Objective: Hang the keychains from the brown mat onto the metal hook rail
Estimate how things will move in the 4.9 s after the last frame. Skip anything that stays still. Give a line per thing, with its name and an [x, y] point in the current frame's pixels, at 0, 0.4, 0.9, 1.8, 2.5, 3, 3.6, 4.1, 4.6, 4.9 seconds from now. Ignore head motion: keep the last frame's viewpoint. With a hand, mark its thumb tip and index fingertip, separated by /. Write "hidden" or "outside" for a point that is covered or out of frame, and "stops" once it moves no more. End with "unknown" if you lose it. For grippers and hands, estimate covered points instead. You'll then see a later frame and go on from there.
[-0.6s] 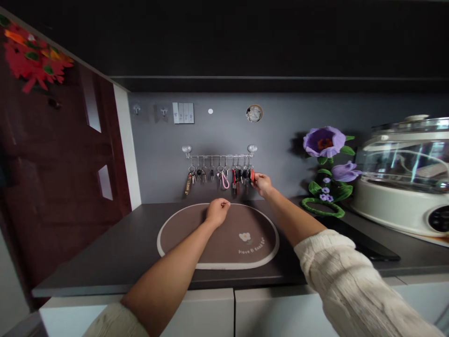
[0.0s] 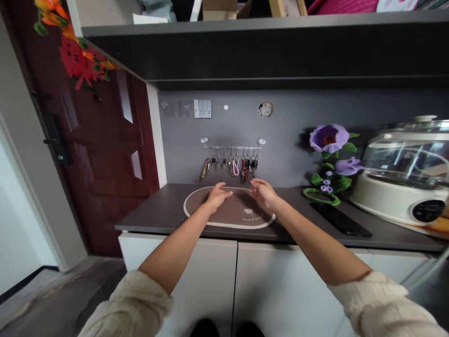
keychain with long wooden charm: [205, 168] [205, 168] [205, 168] [213, 162] [222, 155] [212, 186] [200, 196] [196, 196] stops
black-headed keys on ring: [213, 162] [213, 162] [213, 162] [219, 162] hidden hidden [207, 196] stops
small black-headed key set: [224, 162] [224, 162] [224, 162] [225, 162] [221, 174] [218, 184] [211, 197] stops
keychain with pink loop strap: [234, 167] [234, 167] [234, 167] [234, 167] [234, 167] [234, 167] [235, 167] [234, 161] [228, 193] [230, 199]
bunch of red and black keys: [247, 168] [247, 168] [247, 168] [248, 163] [250, 158] [250, 192] [250, 200] stops
left hand: [233, 192]/[227, 183] [222, 209]/[207, 177] [220, 203]/[207, 174] [226, 162]/[215, 159] [223, 149]/[214, 146] [217, 183]/[215, 180] [212, 187]/[205, 195] [206, 189]/[201, 194] [207, 183]/[204, 186] [208, 176]/[202, 182]
right hand: [251, 182]/[252, 179] [244, 205]/[254, 182] [244, 204]/[249, 180] [239, 162]/[258, 159] [249, 148]/[260, 148] [243, 189]/[247, 189] [232, 168]/[241, 168] [232, 155]/[234, 157] [222, 189]/[229, 190] [220, 182]/[226, 183]

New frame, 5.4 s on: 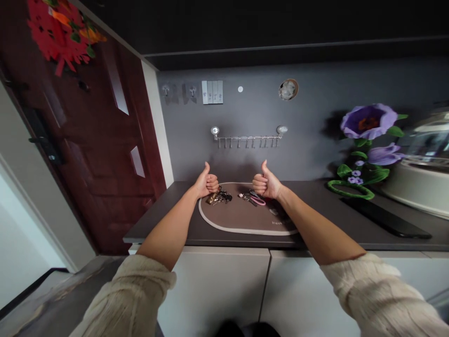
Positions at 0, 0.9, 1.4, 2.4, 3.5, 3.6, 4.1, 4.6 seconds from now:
keychain with long wooden charm: [213, 198] [213, 198] [213, 198] [215, 189] [220, 166] [219, 162] [215, 158] [216, 162]
left hand: [206, 162]/[207, 180] [221, 181]/[219, 186] [221, 181]/[219, 184] [220, 174]/[219, 171] [212, 167]/[213, 170] [210, 167]/[212, 171] [207, 169]/[209, 172] [210, 173]/[211, 176]
right hand: [266, 161]/[266, 180] [228, 185]/[227, 186] [228, 187]/[227, 188] [224, 177]/[223, 176] [226, 157]/[226, 159] [226, 153]/[225, 153] [222, 148]/[221, 147] [223, 153]/[222, 152]

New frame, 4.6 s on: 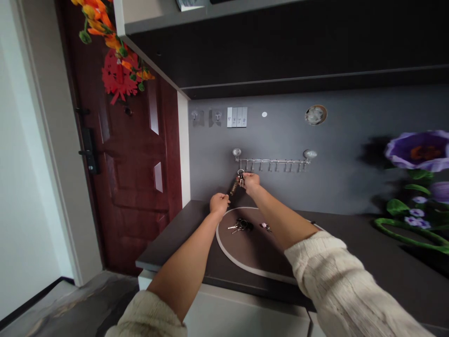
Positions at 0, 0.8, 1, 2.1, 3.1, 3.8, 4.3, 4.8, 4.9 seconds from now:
black-headed keys on ring: [241, 222] [241, 222] [241, 222] [239, 216] [243, 214] [247, 206] [250, 179] [247, 176] [246, 175]
left hand: [228, 195]/[229, 199] [238, 222]/[240, 217] [237, 221]/[239, 218] [238, 208]/[238, 209] [243, 205]/[242, 205] [241, 202]/[241, 204] [241, 210]/[241, 213] stops
right hand: [243, 175]/[242, 174] [248, 201]/[247, 198] [247, 211]/[245, 210] [247, 216]/[245, 214] [245, 207]/[244, 208] [250, 200]/[250, 202] [253, 176]/[253, 176] [250, 169]/[249, 169] [250, 169]/[249, 169]

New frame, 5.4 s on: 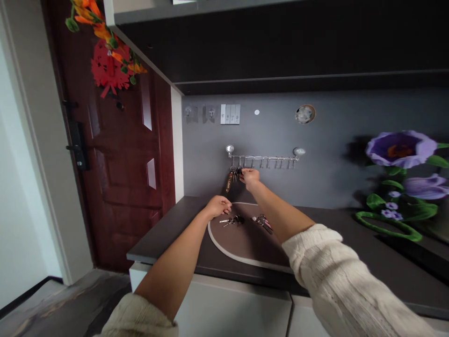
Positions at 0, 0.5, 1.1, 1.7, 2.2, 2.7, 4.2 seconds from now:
silver keys on ring: [228, 221] [228, 221] [228, 221] [228, 216] [233, 212] [235, 211] [246, 173]
left hand: [232, 205]/[232, 207] [234, 215]/[233, 212] [233, 215]/[232, 216] [231, 204]/[230, 205] [229, 201]/[229, 201] [232, 201]/[232, 201] [231, 209]/[233, 212]
right hand: [243, 171]/[242, 170] [244, 190]/[242, 187] [243, 210]/[239, 209] [243, 211]/[239, 209] [237, 204]/[235, 203] [235, 204]/[234, 204] [249, 168]/[248, 166]

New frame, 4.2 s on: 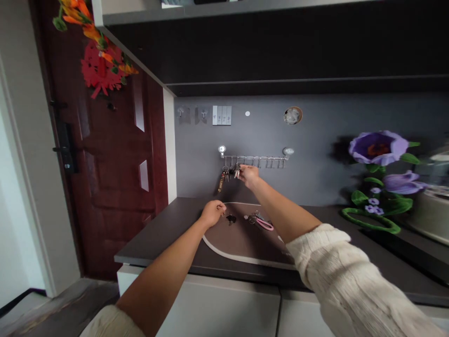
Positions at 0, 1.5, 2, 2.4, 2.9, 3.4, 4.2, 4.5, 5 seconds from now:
small black-headed key set: [232, 219] [230, 217] [231, 217] [228, 215] [229, 212] [230, 210] [249, 184] [249, 171] [245, 172]
left hand: [224, 209]/[226, 211] [229, 218]/[232, 217] [229, 214]/[228, 215] [227, 208]/[226, 208] [228, 201]/[226, 202] [230, 201]/[228, 201] [237, 192]/[238, 199] [240, 200]/[240, 206] [239, 202]/[239, 208]
right hand: [241, 168]/[240, 165] [239, 190]/[240, 187] [237, 198]/[236, 195] [235, 204]/[234, 201] [229, 206]/[229, 204] [230, 203]/[231, 205] [250, 177]/[250, 179] [250, 166]/[250, 167] [247, 167]/[246, 167]

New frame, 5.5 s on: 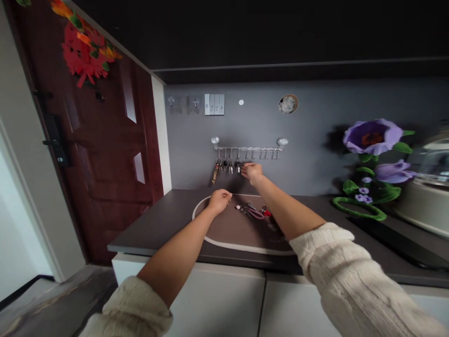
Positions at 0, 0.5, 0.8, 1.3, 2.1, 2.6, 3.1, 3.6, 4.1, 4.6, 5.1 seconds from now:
keychain with pink loop strap: [252, 212] [252, 212] [252, 212] [248, 211] [246, 203] [248, 200] [250, 197] [249, 200] [243, 199] [245, 187] [253, 170]
left hand: [232, 194]/[232, 198] [239, 206]/[239, 201] [240, 209]/[240, 208] [237, 197]/[236, 198] [230, 188]/[231, 186] [233, 187]/[233, 184] [239, 191]/[239, 186] [241, 189]/[240, 188] [238, 186]/[236, 185] [235, 185]/[234, 182] [240, 190]/[240, 191]
right hand: [245, 167]/[244, 165] [248, 189]/[248, 187] [247, 196]/[246, 193] [246, 198]/[243, 196] [240, 191]/[238, 192] [242, 188]/[241, 189] [246, 185]/[244, 185] [242, 187]/[242, 185] [241, 187]/[240, 188] [243, 176]/[244, 179] [250, 160]/[251, 161]

